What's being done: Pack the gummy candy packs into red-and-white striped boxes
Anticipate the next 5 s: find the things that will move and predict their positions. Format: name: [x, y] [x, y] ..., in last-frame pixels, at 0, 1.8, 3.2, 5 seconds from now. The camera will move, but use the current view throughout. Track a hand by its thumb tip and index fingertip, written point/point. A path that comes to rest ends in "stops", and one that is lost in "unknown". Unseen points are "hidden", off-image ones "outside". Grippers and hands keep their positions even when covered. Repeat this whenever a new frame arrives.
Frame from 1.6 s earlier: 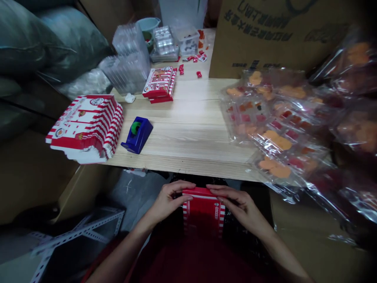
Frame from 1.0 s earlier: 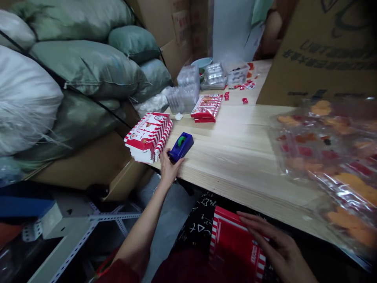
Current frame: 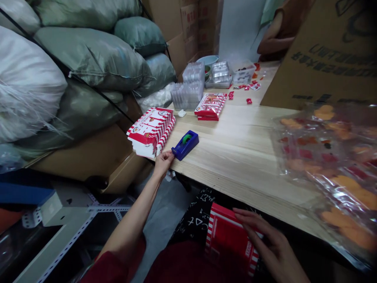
red-and-white striped candy box: [232, 239] [295, 261] [238, 142] [212, 97]
red-and-white striped candy box: [149, 125] [149, 125] [149, 125] [151, 93]
left hand: [175, 152]/[172, 157] [238, 263]/[273, 272] [220, 148]/[215, 139] [141, 115]/[145, 112]
right hand: [246, 226]/[235, 218] outside/[351, 281] [250, 163]/[249, 153] [263, 202]/[253, 188]

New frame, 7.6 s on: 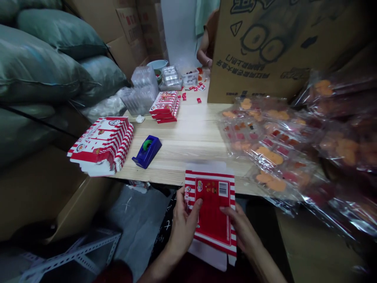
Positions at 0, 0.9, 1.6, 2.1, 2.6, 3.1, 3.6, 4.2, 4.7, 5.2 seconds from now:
red-and-white striped candy box: [210, 212] [212, 216] [205, 220] [204, 221] [202, 220] [204, 222] [204, 220] [206, 223] [203, 226] [203, 225]
left hand: [201, 199]/[195, 188] [207, 209]/[202, 188] [188, 194]/[189, 184] [185, 193]/[187, 184] [182, 181]/[186, 179] [184, 183]/[189, 183] [181, 179]/[185, 178] [184, 191]/[189, 191] [186, 186]/[184, 177] [186, 190]/[192, 185]

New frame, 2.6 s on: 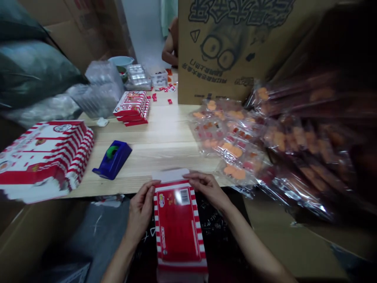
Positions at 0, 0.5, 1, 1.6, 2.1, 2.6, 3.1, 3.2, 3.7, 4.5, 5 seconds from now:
red-and-white striped candy box: [178, 224] [181, 225] [180, 223] [182, 226] [180, 230] [179, 229] [183, 233] stops
left hand: [155, 188]/[160, 184] [158, 189]/[163, 188] [154, 186]/[158, 184] [158, 198]/[163, 197] [160, 192]/[158, 183] [160, 196]/[166, 190] [168, 201]/[174, 191] [167, 198]/[175, 189] [170, 196]/[175, 191] [169, 206]/[176, 191] [172, 211]/[175, 193]
right hand: [189, 181]/[185, 177] [189, 183]/[188, 181] [195, 238]/[185, 213] [198, 200]/[193, 185] [189, 188]/[189, 175] [189, 189]/[187, 188] [188, 194]/[183, 191] [187, 193]/[181, 188] [187, 192]/[183, 192] [196, 200]/[189, 194] [197, 201]/[190, 195]

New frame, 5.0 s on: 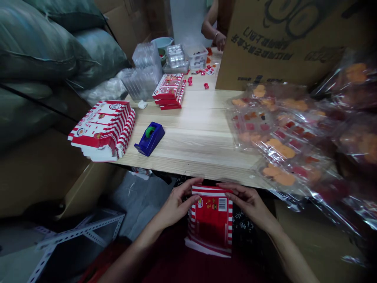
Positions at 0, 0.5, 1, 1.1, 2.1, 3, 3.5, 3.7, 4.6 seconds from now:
red-and-white striped candy box: [210, 219] [209, 220] [200, 215] [201, 216] [197, 213] [190, 188] [204, 182] [209, 181] [203, 150]
left hand: [199, 195]/[204, 180] [196, 196]/[203, 187] [183, 181]/[190, 175] [180, 178]/[183, 165] [138, 150]/[139, 156] [183, 181]/[168, 169] [183, 169]/[182, 158] [194, 174]/[196, 166] [195, 123]/[196, 121]
right hand: [226, 193]/[219, 186] [222, 193]/[216, 189] [220, 193]/[210, 185] [218, 192]/[210, 185] [219, 194]/[211, 185] [205, 196]/[193, 188] [235, 165]/[232, 159] [242, 167]/[240, 162] [229, 153]/[227, 147]

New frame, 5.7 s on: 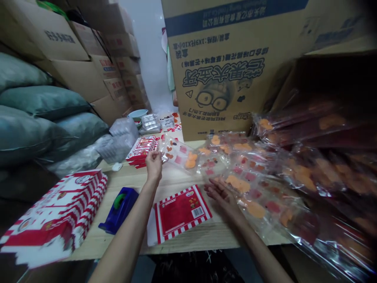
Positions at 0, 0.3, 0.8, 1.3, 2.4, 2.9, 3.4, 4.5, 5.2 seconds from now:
red-and-white striped candy box: [180, 213] [180, 213] [180, 213] [180, 213] [180, 220] [179, 224] [182, 219] [166, 242] [163, 254]
clear gummy candy pack: [189, 181] [178, 184] outside outside [127, 252] [125, 253] [136, 236] [135, 227] [147, 228]
right hand: [210, 187]/[208, 180] [199, 188]/[197, 179] outside outside [186, 241]/[164, 204] [183, 247]/[163, 206] [185, 244]/[167, 205] [170, 266]/[168, 212] unknown

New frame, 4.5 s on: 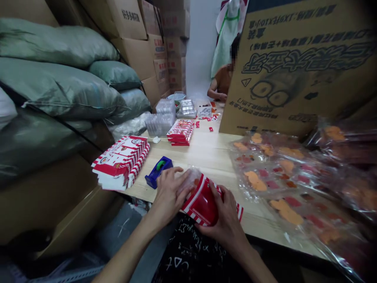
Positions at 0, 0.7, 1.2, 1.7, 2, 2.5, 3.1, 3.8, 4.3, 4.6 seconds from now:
red-and-white striped candy box: [207, 201] [204, 208] [215, 229] [213, 268] [208, 266] [208, 264] [215, 272] [210, 267] [211, 265] [210, 262]
clear gummy candy pack: [188, 181] [191, 187] [205, 196] [215, 241] [210, 241] [209, 240] [215, 242] [211, 241] [211, 238] [210, 233]
left hand: [191, 187]/[193, 172] [185, 196]/[190, 191] [197, 212]/[194, 190] [200, 233]/[205, 225] [200, 238]/[197, 229] [203, 235]/[199, 234] [199, 229]/[206, 223] [196, 235]/[200, 228] [198, 232]/[203, 222] [198, 227]/[197, 222]

